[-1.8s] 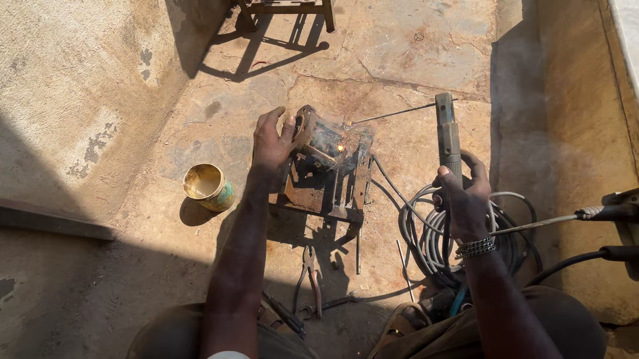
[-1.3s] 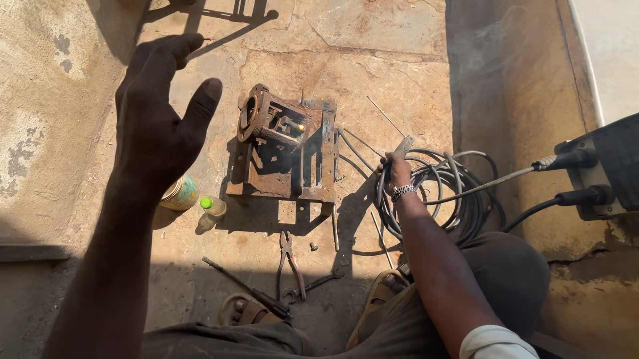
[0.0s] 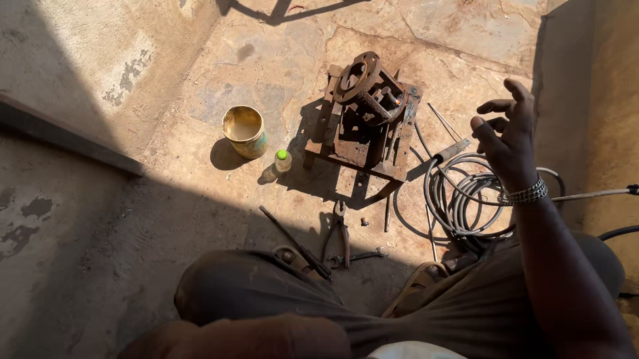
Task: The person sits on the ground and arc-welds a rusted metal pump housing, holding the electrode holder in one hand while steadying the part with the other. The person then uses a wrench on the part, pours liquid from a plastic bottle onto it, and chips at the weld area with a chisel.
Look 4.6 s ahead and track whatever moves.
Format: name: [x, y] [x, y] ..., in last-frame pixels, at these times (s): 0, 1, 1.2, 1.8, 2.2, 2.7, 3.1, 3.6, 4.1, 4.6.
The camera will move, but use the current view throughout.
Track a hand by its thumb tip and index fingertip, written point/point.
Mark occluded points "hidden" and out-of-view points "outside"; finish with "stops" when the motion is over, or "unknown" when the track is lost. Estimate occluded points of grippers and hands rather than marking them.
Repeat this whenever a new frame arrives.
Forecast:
open-ended steel wrench: [357, 257] [357, 257] [354, 258] [362, 264] [400, 195] [423, 66] [430, 54] [412, 87] [433, 61] [416, 77]
left hand: outside [209, 358]/[200, 357] outside [193, 327]/[179, 327] [146, 256]/[127, 251] [303, 136]/[306, 116] [305, 148]/[306, 123] [314, 160]/[313, 136] [324, 167]/[325, 144] [325, 172]/[325, 148]
right hand: [476, 121]/[508, 85] [349, 244]/[348, 227] [367, 266]/[362, 244] [380, 273]/[381, 268] [414, 193]/[416, 194] [435, 75]/[436, 75] [435, 72]/[432, 75] [434, 81]/[434, 88] [429, 77]/[428, 82] [434, 75]/[431, 81]

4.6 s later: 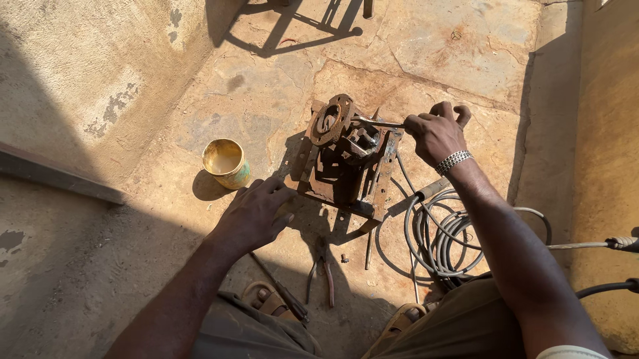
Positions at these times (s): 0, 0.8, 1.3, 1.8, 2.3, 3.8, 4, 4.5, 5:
open-ended steel wrench: [389, 125] [409, 108] [426, 165] [470, 148] [491, 148] [405, 164] [492, 159] [483, 184] [401, 169]
left hand: [292, 220]/[294, 195] [296, 204]/[297, 177] [346, 143]/[326, 117] [347, 134]/[329, 133] [340, 136]/[324, 132] stops
right hand: [411, 121]/[409, 126] [426, 119]/[425, 124] [420, 172]/[417, 177] [446, 165]/[436, 166] [453, 168]/[441, 170] [412, 170]/[409, 178] [452, 171]/[438, 174] [430, 168]/[424, 165] [412, 175]/[410, 182]

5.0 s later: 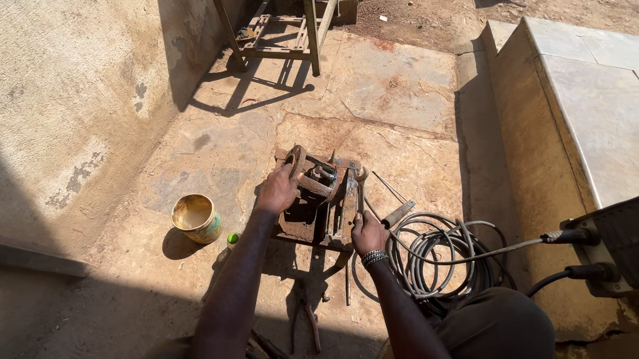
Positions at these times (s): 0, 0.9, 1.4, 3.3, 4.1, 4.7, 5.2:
open-ended steel wrench: [360, 199] [405, 164] [398, 165] hidden [346, 343] stops
small plastic bottle with green cap: [233, 242] [233, 242] [241, 230] [210, 231] [287, 183] [311, 183] [317, 184]
blue steel chisel: [448, 316] [448, 316] [448, 316] [446, 337] [487, 256] [394, 176] [390, 154]
left hand: [302, 176]/[291, 173] [232, 216]/[201, 197] [251, 228]/[232, 215] [211, 227]/[205, 207] [288, 194]/[280, 165] [294, 189]/[300, 184] [301, 194]/[304, 190]
right hand: [372, 204]/[371, 210] [405, 179]/[399, 190] [400, 179]/[394, 192] outside/[452, 354] [499, 295]/[512, 283] [396, 187]/[395, 192] [394, 185]/[394, 184]

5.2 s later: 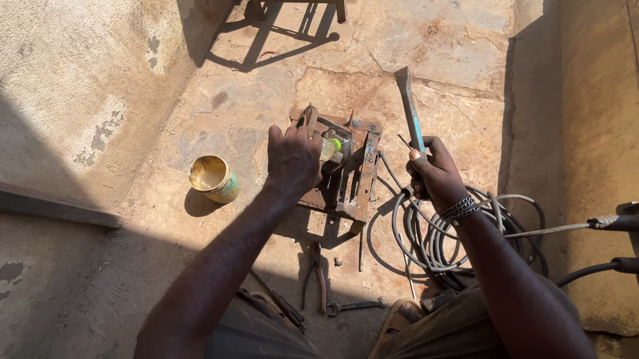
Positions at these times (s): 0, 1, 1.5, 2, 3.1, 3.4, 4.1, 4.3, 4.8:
small plastic bottle with green cap: [324, 149] [325, 149] [320, 147] [323, 149] [315, 145] [312, 143] [311, 141] [307, 140] [310, 144]
blue steel chisel: [411, 116] [388, 133] [384, 133] [384, 132] [360, 147] [359, 142] [369, 133] [360, 151] [408, 132]
left hand: [308, 159]/[312, 155] [307, 157]/[310, 155] [305, 155]/[308, 151] [307, 156]/[308, 157] [309, 154]/[304, 142] [307, 154]/[302, 143] [304, 152]/[296, 141] [301, 151]/[295, 143] [306, 156]/[300, 143]
right hand: [413, 152]/[413, 150] [400, 159]/[400, 161] [394, 158]/[394, 158] [394, 155]/[394, 155] [354, 153]/[362, 164] [354, 152]/[361, 156] [357, 149]/[363, 159] [357, 159]/[366, 159] [391, 143]/[382, 157]

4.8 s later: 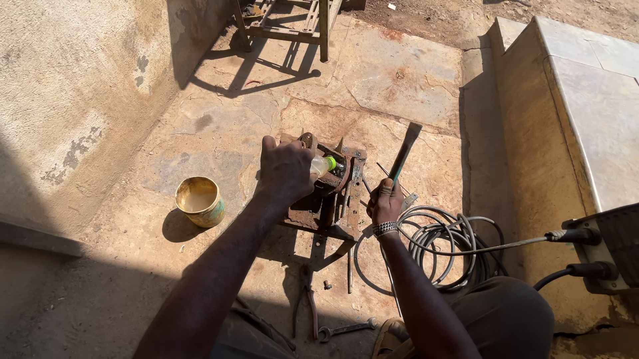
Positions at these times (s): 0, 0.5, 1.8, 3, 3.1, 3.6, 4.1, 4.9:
small plastic bottle with green cap: [318, 167] [319, 168] [325, 168] [313, 165] [313, 164] [315, 169] [306, 180] [285, 179]
blue steel chisel: [401, 160] [361, 168] [364, 171] [379, 176] [357, 183] [377, 172] [363, 152] [342, 120]
left hand: [314, 178]/[309, 165] [312, 180]/[307, 166] [310, 175]/[311, 176] [299, 171]/[302, 171] [299, 173]/[302, 170] [303, 178]/[304, 172] [297, 194]/[293, 174] [272, 188]/[274, 175]
right hand: [389, 168]/[379, 181] [355, 178]/[359, 193] [356, 184]/[362, 196] [369, 181]/[368, 190] [351, 191]/[361, 194] [368, 176]/[366, 189] [366, 167]/[370, 147] [351, 136]/[343, 115]

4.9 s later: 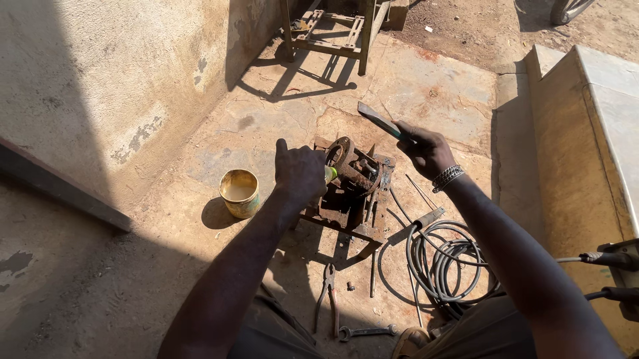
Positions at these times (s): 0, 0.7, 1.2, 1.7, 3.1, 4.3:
small plastic bottle with green cap: [326, 175] [328, 176] [330, 179] [330, 179] [346, 169] [348, 166]
blue steel chisel: [385, 125] [399, 110] [393, 160] [387, 125] [395, 154] [418, 118]
left hand: [315, 182]/[316, 170] [317, 187]/[318, 172] [319, 187]/[318, 171] [318, 187]/[319, 176] [335, 173]/[333, 173] [334, 173]/[335, 170]
right hand: [392, 140]/[386, 121] [403, 135]/[401, 112] [408, 157]/[413, 153] [391, 143]/[384, 122] [403, 158]/[396, 144] [412, 133]/[408, 108]

